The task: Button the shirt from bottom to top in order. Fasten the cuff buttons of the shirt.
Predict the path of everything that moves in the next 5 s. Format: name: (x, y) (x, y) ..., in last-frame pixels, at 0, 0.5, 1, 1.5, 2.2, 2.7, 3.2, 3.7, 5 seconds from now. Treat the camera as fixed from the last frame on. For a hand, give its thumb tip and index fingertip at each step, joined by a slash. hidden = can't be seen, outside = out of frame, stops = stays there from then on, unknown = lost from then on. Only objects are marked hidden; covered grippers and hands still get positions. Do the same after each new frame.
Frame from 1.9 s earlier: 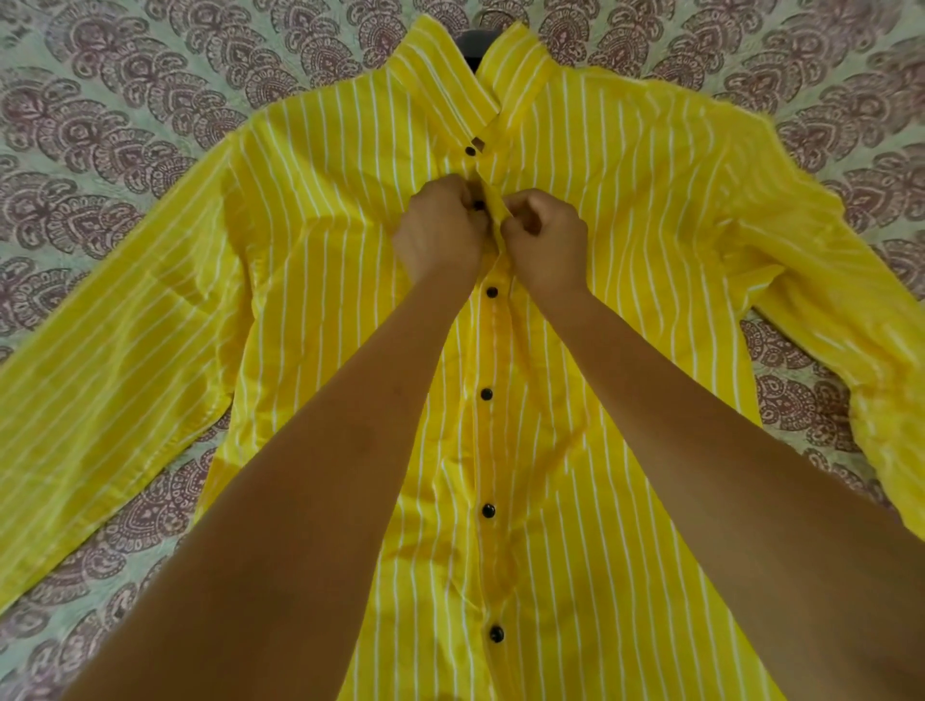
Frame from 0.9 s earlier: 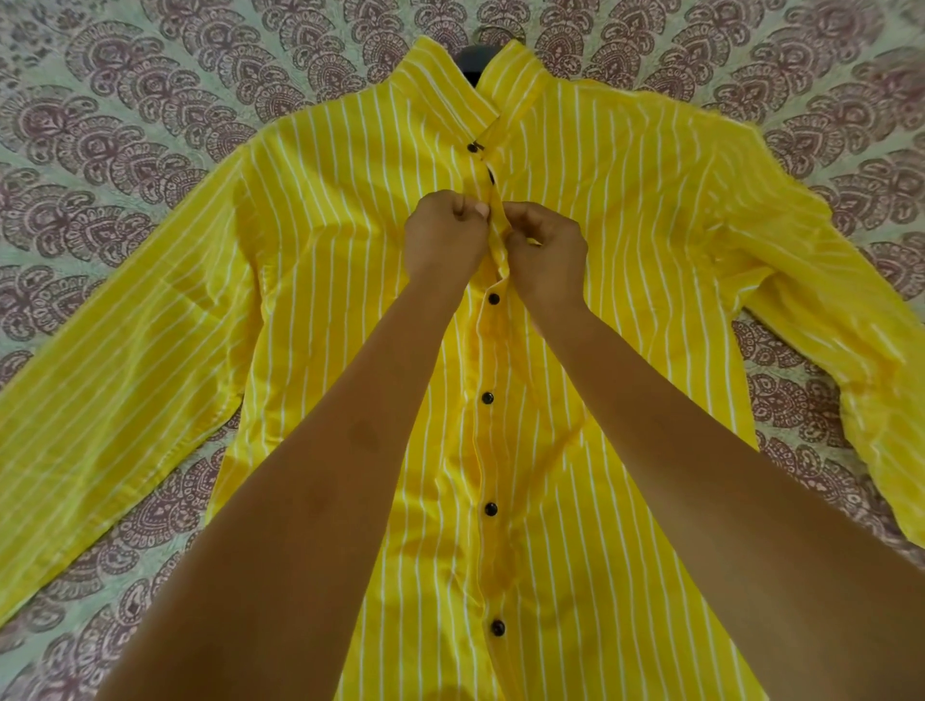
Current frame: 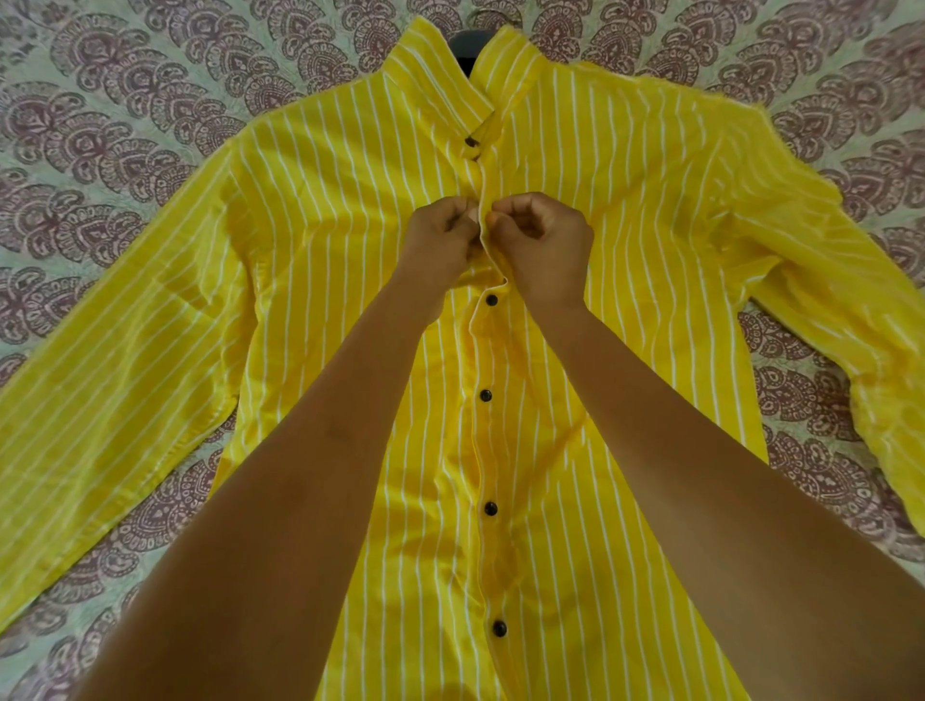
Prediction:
yellow striped shirt: (487, 452) (488, 452) (488, 451) (489, 450) (488, 450) (485, 459) (485, 459) (485, 459) (584, 429)
left hand: (470, 220)/(485, 225) (477, 226)/(485, 224) (482, 217)/(484, 216) (479, 216)/(483, 213) (471, 220)/(481, 222) (464, 255)/(468, 232) (661, 582)/(673, 535) outside outside
right hand: (496, 218)/(491, 212) (493, 223)/(494, 217) (489, 230)/(494, 222) (492, 235)/(488, 228) (495, 226)/(486, 233) (513, 264)/(509, 249) (778, 623)/(773, 557) outside outside

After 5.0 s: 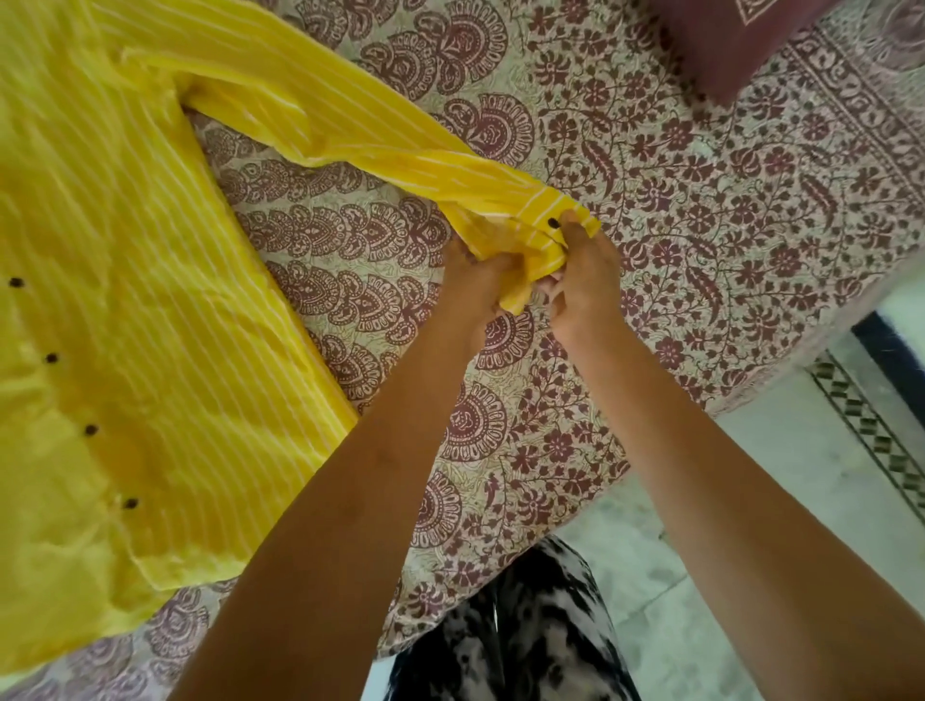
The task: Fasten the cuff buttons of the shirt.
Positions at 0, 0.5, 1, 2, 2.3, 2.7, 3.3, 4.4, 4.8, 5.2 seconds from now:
yellow striped shirt: (72, 267) (41, 253) (56, 252) (62, 253) (70, 256) (72, 257) (79, 261) (80, 264) (82, 267) (88, 267)
left hand: (528, 261)/(485, 233) (485, 307)/(484, 290) (474, 301)/(480, 286) (454, 256)/(449, 255) (465, 278)/(473, 265) (474, 273)/(476, 284) (462, 265)/(467, 266) (470, 287)/(481, 276) (475, 288)/(475, 289) (466, 291)/(472, 289)
right hand: (561, 217)/(552, 217) (522, 271)/(563, 259) (490, 277)/(493, 299) (501, 258)/(526, 257) (499, 278)/(525, 259) (496, 277)/(535, 246) (524, 278)/(520, 284) (494, 280)/(510, 266) (488, 281)/(503, 268) (479, 284)/(482, 278)

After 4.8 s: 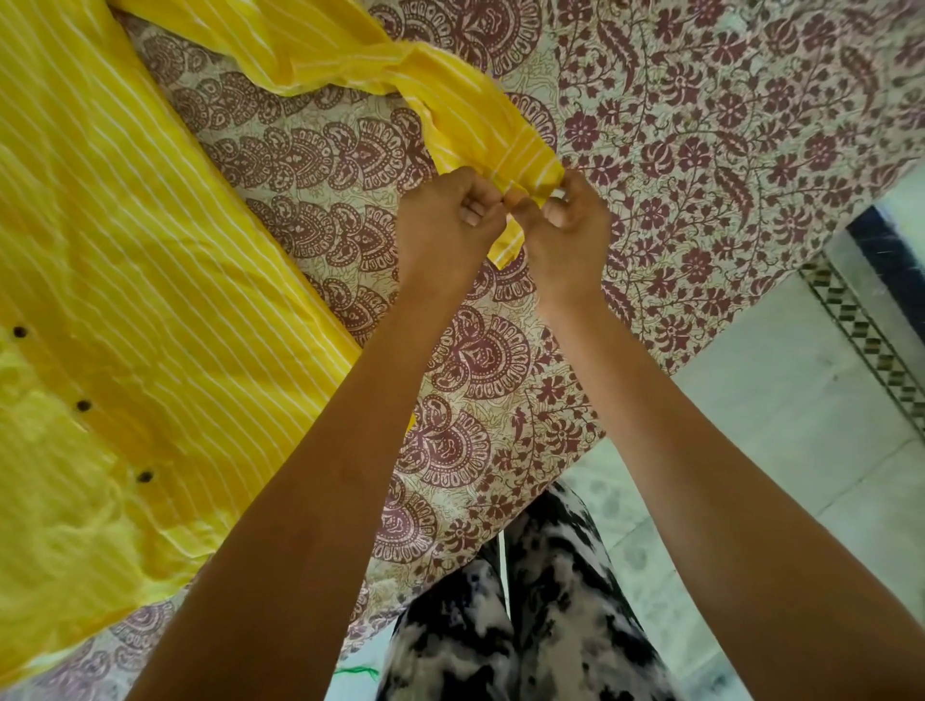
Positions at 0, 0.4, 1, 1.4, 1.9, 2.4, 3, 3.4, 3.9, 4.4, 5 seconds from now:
yellow striped shirt: (32, 223) (39, 223) (36, 223) (29, 207) (1, 294) (1, 294) (1, 294) (1, 294) (1, 294) (43, 265) outside
left hand: (496, 207)/(495, 209) (486, 212)/(494, 207) (456, 161)/(490, 181) (516, 221)/(509, 205) (503, 289)/(493, 270) (426, 475)/(382, 401) outside outside outside outside outside
right hand: (510, 198)/(524, 182) (500, 202)/(502, 195) (542, 211)/(530, 194) (565, 197)/(560, 197) (578, 261)/(584, 239) (566, 424)/(590, 340) outside outside outside outside outside

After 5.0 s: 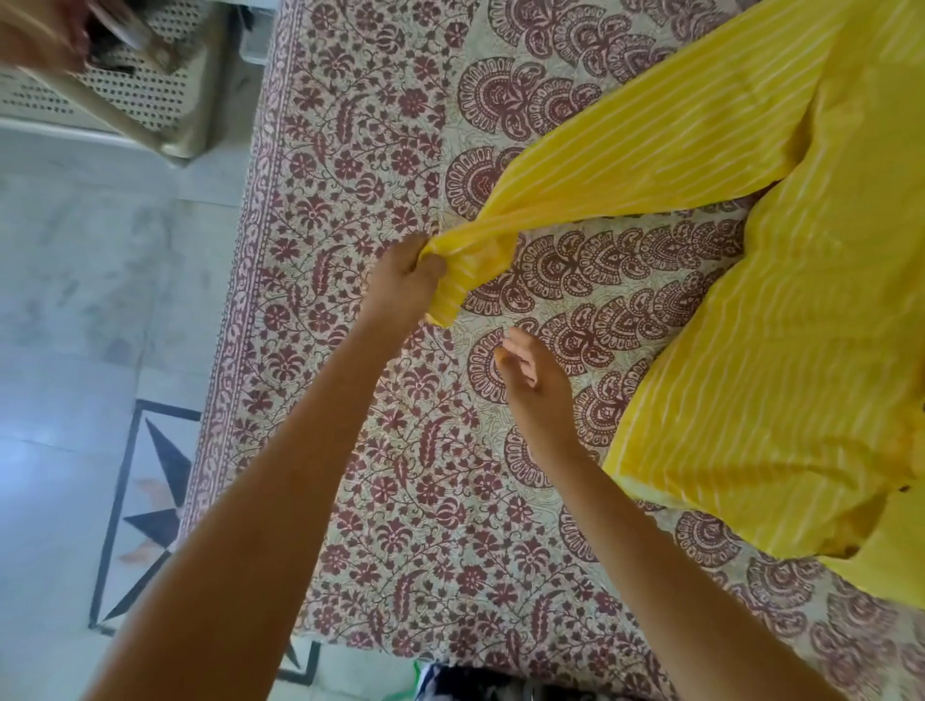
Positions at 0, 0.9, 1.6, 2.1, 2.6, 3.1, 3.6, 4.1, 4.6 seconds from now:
yellow striped shirt: (885, 267) (861, 307) (850, 305) (845, 311) (838, 312) (848, 319) (850, 321) stops
left hand: (444, 267)/(445, 272) (451, 332)/(450, 329) (470, 362)/(472, 356) (453, 339)/(455, 339) (494, 359)/(495, 353) (501, 355)/(503, 353) (504, 355)/(503, 355) (501, 352)/(513, 349) (509, 342)/(520, 349)
right hand: (498, 350)/(509, 326) (502, 366)/(504, 362) (498, 369)/(485, 364) (513, 353)/(512, 355) (512, 355)/(499, 360) (529, 365)/(516, 367) (536, 357)/(516, 374) (518, 353)/(517, 354) (525, 345)/(522, 349)

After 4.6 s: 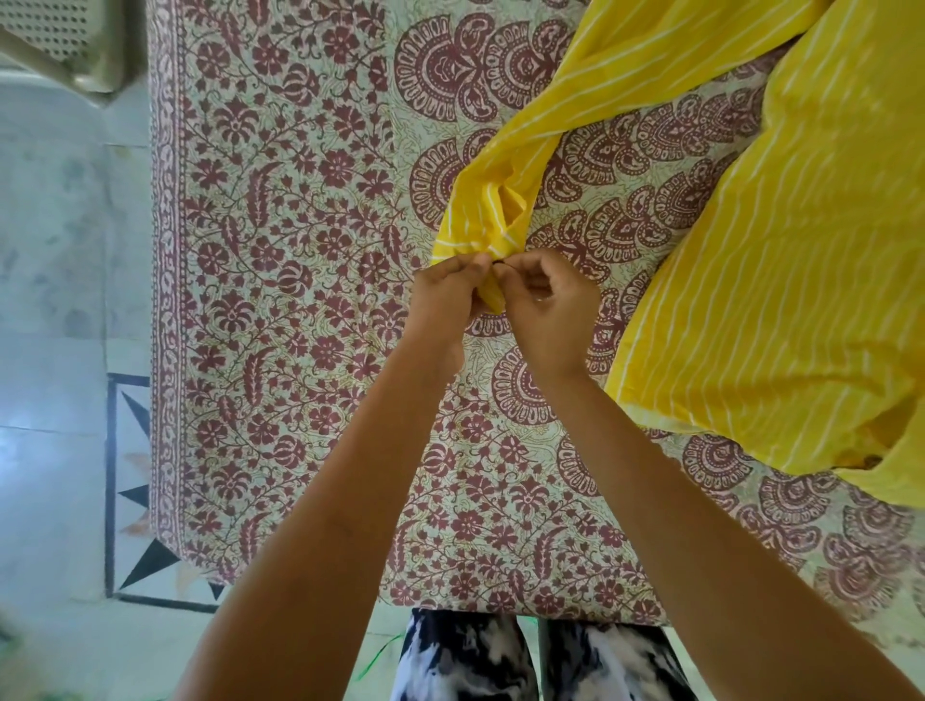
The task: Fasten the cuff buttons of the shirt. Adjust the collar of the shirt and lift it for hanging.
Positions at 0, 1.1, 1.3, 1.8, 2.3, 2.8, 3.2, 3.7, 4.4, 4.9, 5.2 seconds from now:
yellow striped shirt: (889, 210) outside outside outside outside outside outside outside outside outside outside
left hand: (487, 260)/(500, 267) (469, 263)/(490, 242) (450, 255)/(470, 243) (399, 254)/(382, 243) (449, 260)/(407, 199) outside outside outside outside outside outside
right hand: (505, 261)/(503, 267) (508, 262)/(479, 261) (491, 261)/(480, 256) (449, 284)/(453, 304) (563, 266)/(566, 247) outside outside outside outside outside outside

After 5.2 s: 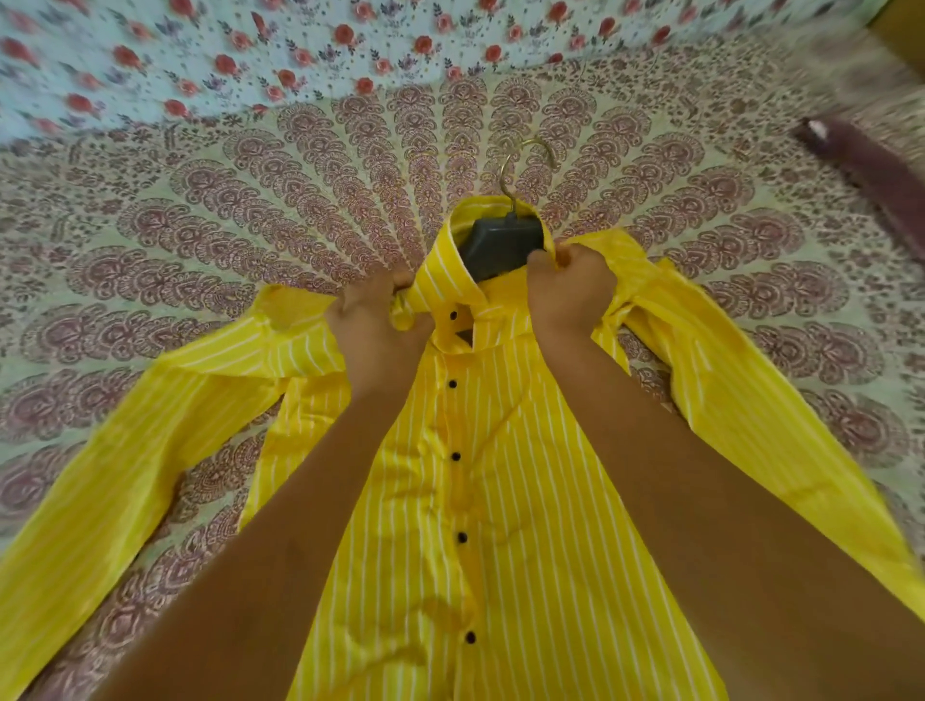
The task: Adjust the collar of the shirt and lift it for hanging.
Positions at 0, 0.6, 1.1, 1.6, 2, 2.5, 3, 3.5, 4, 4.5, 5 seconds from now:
black hanger with gold hook: (500, 244) (518, 270) (479, 253) (483, 277) (486, 294) (484, 314) (474, 285) (484, 276) (490, 318) (495, 344) (495, 342)
left hand: (431, 317)/(416, 281) (438, 334)/(429, 293) (409, 324)/(394, 290) (408, 335)/(397, 301) (408, 344)/(401, 304) (410, 358)/(404, 320) (408, 347)/(398, 309) (442, 294)/(413, 271) (386, 298)/(399, 299) (445, 324)/(446, 313) (433, 306)/(427, 311)
right hand: (541, 249)/(550, 278) (589, 261)/(565, 273) (569, 300)/(559, 295) (580, 267)/(573, 272) (541, 253)/(544, 261) (548, 312)/(577, 339) (547, 308)/(545, 282) (530, 323)/(541, 289) (535, 354)/(550, 316) (538, 370)/(548, 335) (539, 368)/(551, 333)

